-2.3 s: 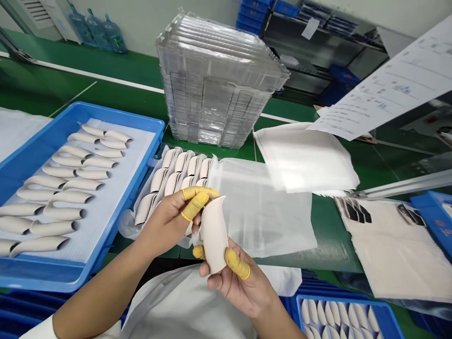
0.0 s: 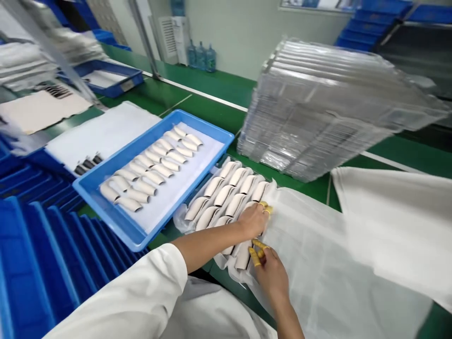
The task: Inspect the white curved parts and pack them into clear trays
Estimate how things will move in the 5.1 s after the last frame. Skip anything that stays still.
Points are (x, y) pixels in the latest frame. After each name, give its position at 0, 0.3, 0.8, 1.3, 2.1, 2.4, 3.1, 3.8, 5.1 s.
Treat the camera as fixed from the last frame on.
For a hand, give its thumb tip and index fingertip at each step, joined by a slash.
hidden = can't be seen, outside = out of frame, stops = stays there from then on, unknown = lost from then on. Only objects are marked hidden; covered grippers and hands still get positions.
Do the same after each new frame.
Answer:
white curved shell pair: (129, 203) (129, 203) (129, 198) (153, 210) (236, 255) (279, 291) (266, 282) (264, 277) (261, 294)
left hand: (261, 215)/(265, 216) (163, 178)/(167, 171) (134, 185)/(131, 184) unknown
right hand: (256, 249)/(255, 255) (256, 245)/(258, 250) (250, 247)/(251, 238) (250, 255)/(250, 243) (273, 291)/(259, 269) (314, 331)/(331, 307) (266, 319)/(285, 295) (252, 333)/(275, 267) outside/(248, 328)

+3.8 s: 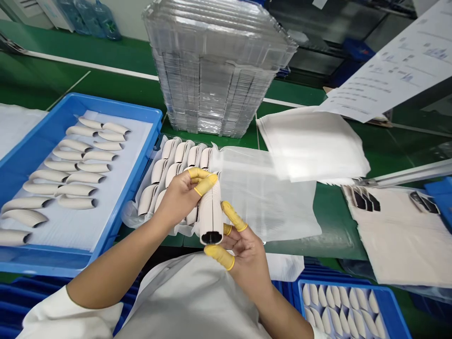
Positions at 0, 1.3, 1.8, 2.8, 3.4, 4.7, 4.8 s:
white curved shell pair: (210, 212) (203, 223) (227, 205) (222, 207) (213, 230) (224, 203) (221, 192)
left hand: (222, 177)/(212, 180) (191, 175)/(203, 194) (206, 200)/(196, 161) (215, 208)/(209, 167) (197, 223)/(224, 217) (211, 176)/(217, 182) (211, 168)/(214, 173)
right hand: (202, 250)/(217, 200) (223, 243)/(195, 248) (231, 234)/(226, 199) (215, 251)/(237, 205) (213, 260)/(218, 248) (233, 210)/(215, 220) (231, 203)/(214, 212)

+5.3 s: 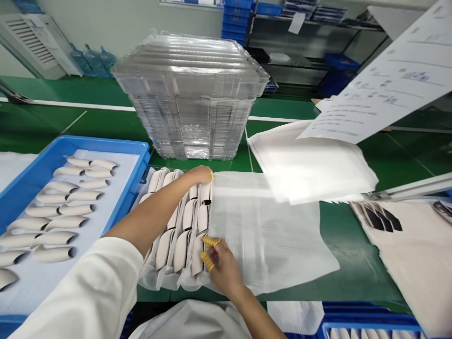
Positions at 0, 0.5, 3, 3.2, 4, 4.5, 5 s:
white curved shell pair: (54, 253) (54, 253) (44, 248) (62, 251) (178, 272) (169, 286) (168, 300)
left hand: (216, 179)/(213, 177) (214, 182)/(211, 176) (42, 235)/(37, 232) unknown
right hand: (205, 252)/(201, 242) (203, 256)/(199, 244) (216, 269)/(204, 259) (202, 274)/(191, 261) (189, 279)/(184, 249) (165, 313)/(164, 274) outside/(180, 267)

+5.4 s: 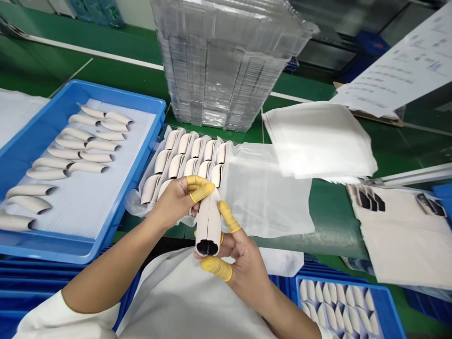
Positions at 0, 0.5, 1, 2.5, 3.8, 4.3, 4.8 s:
white curved shell pair: (208, 222) (209, 215) (213, 217) (219, 204) (227, 214) (224, 212) (220, 215)
left hand: (218, 183)/(211, 190) (199, 174)/(199, 175) (195, 181)/(200, 177) (204, 200)/(220, 183) (210, 210)/(226, 192) (210, 214)/(222, 189) (207, 216)/(218, 188)
right hand: (201, 264)/(216, 198) (228, 224)/(194, 239) (231, 230)/(208, 232) (224, 236)/(229, 222) (229, 237)/(240, 236) (233, 240)/(238, 238) (229, 234)/(228, 221)

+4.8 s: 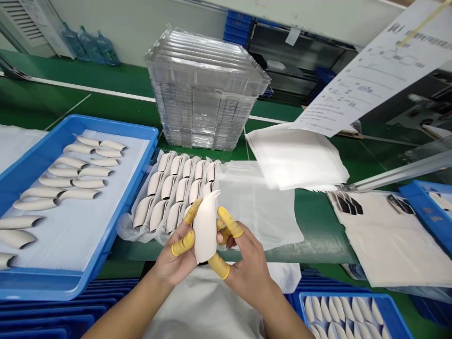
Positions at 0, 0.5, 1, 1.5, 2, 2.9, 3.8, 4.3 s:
white curved shell pair: (206, 227) (199, 233) (210, 232) (222, 223) (220, 182) (222, 178) (222, 171) (222, 171)
white curved shell pair: (89, 183) (89, 183) (89, 183) (89, 183) (89, 183) (89, 183) (88, 177) (93, 168)
left hand: (195, 230)/(204, 203) (185, 234)/(202, 220) (202, 218)/(201, 199) (213, 197)/(212, 200) (229, 171)/(226, 170) (224, 168)/(224, 167) (79, 167)/(69, 165) (82, 164)/(77, 165)
right hand: (216, 245)/(214, 232) (197, 269)/(202, 236) (215, 256)/(210, 225) (232, 236)/(212, 244) (216, 254)/(216, 254) (211, 253)/(212, 255) (226, 239)/(218, 239) (213, 231)/(204, 223)

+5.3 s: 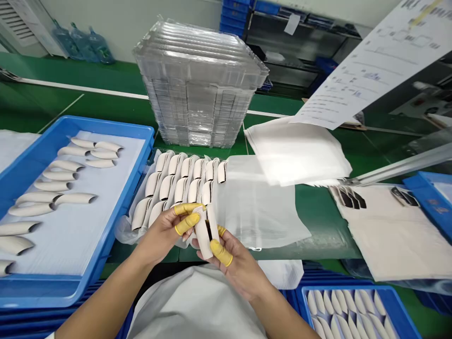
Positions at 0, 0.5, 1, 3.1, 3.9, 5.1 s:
white curved shell pair: (206, 232) (203, 230) (202, 227) (209, 222) (216, 218) (216, 224)
left hand: (199, 215)/(202, 211) (199, 213)/(203, 203) (200, 202)/(197, 197) (194, 187)/(202, 194) (212, 225)/(205, 187) (212, 237)/(195, 194)
right hand: (211, 237)/(201, 225) (200, 243)/(196, 221) (192, 274)/(214, 208) (224, 243)/(204, 249) (213, 251)/(230, 212) (217, 254)/(220, 220)

